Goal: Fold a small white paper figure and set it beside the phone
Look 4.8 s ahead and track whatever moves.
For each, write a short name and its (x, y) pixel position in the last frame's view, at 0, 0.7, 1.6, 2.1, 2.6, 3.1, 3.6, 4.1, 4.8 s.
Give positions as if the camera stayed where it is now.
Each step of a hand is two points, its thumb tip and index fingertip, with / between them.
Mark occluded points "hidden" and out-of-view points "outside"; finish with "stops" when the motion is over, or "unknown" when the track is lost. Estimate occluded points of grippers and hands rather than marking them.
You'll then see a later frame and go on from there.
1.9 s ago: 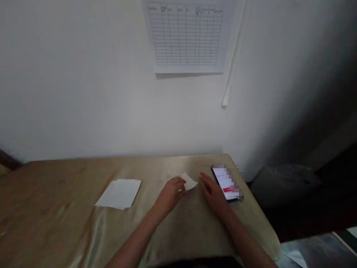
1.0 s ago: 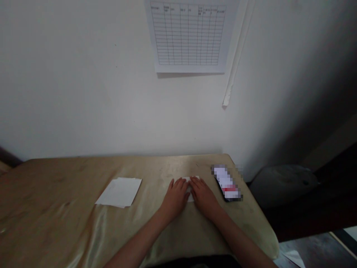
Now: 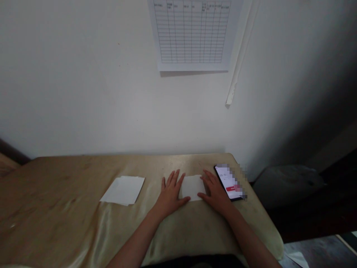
left hand: (187, 197)/(185, 175) (185, 202)/(188, 192) (186, 193)/(187, 180) (185, 194)/(188, 192) stops
right hand: (200, 193)/(200, 179) (200, 203)/(196, 189) (202, 189)/(198, 183) (202, 188)/(201, 187) stops

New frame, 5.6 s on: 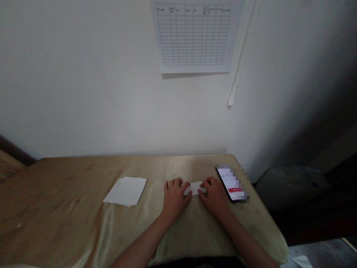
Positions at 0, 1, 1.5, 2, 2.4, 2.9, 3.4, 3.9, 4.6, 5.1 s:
left hand: (189, 192)/(189, 185) (190, 195)/(190, 184) (184, 196)/(187, 185) (182, 196)/(187, 186) (191, 196)/(188, 184) (194, 195)/(189, 184) (187, 196)/(188, 185) (181, 197)/(188, 185) (193, 196)/(188, 184) (187, 197)/(188, 184)
right hand: (201, 190)/(202, 188) (199, 192)/(203, 187) (204, 192)/(201, 186) (210, 193)/(201, 186) (202, 194)/(201, 185) (197, 195)/(199, 183) (204, 194)/(199, 182) (210, 193)/(199, 182) (197, 194)/(198, 182) (205, 194)/(198, 182)

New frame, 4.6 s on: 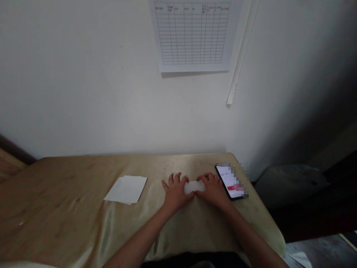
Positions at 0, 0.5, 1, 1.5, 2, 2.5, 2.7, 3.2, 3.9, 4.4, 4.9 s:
left hand: (193, 194)/(188, 182) (187, 195)/(188, 183) (181, 196)/(187, 183) (185, 194)/(187, 180) (185, 194)/(186, 182) (185, 193)/(185, 185) (186, 194)/(187, 190) (182, 188)/(186, 185) (187, 199)/(189, 189) (188, 203)/(192, 188) (188, 198)/(189, 191)
right hand: (197, 192)/(198, 181) (204, 192)/(197, 180) (210, 191)/(199, 180) (205, 189)/(200, 180) (205, 189)/(201, 181) (205, 188)/(200, 177) (205, 189)/(199, 179) (208, 189)/(201, 189) (200, 191)/(194, 184) (197, 201)/(193, 188) (200, 199)/(194, 190)

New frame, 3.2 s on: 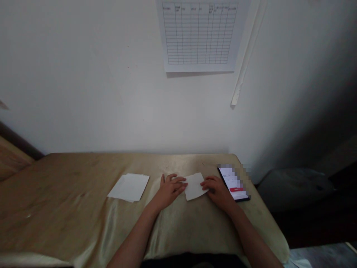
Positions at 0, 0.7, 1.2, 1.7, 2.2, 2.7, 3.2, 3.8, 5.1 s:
left hand: (184, 188)/(188, 185) (188, 199)/(191, 189) (190, 203)/(194, 188) (190, 198)/(191, 191) (189, 193)/(189, 194) (189, 190)/(189, 187) (188, 189)/(190, 180) (188, 190)/(191, 188) (187, 189)/(190, 184)
right hand: (211, 190)/(203, 190) (202, 192)/(196, 185) (199, 201)/(195, 188) (202, 200)/(196, 190) (202, 192)/(198, 192) (202, 187)/(201, 185) (203, 182)/(203, 184) (201, 186)/(203, 185) (202, 186)/(200, 185)

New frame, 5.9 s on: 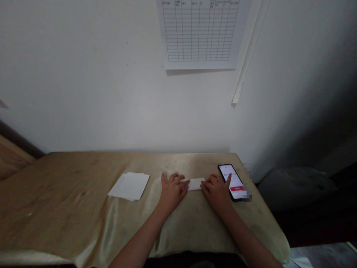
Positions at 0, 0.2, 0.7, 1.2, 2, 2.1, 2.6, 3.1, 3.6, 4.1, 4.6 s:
right hand: (203, 184)/(201, 183) (204, 183)/(201, 183) (203, 184)/(201, 183) (201, 185)/(200, 180) (201, 185)/(197, 181) (201, 185)/(197, 181) (201, 185)/(197, 181) (201, 186)/(197, 181) (197, 186)/(199, 181) (203, 187)/(198, 180) (210, 187)/(198, 179)

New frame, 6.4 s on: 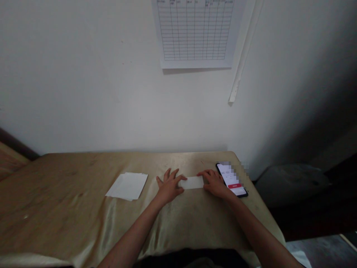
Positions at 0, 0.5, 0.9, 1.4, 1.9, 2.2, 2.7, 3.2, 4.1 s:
left hand: (180, 190)/(185, 180) (189, 189)/(186, 179) (191, 188)/(186, 179) (183, 190)/(186, 180) (183, 191)/(186, 180) (185, 190)/(187, 180) (185, 185)/(188, 180) (186, 187)/(187, 182) (189, 193)/(189, 184)
right hand: (208, 187)/(198, 176) (198, 188)/(198, 177) (195, 187)/(197, 177) (204, 187)/(198, 177) (207, 186)/(199, 177) (204, 189)/(198, 178) (201, 189)/(197, 178) (201, 184)/(198, 182) (198, 182)/(197, 182)

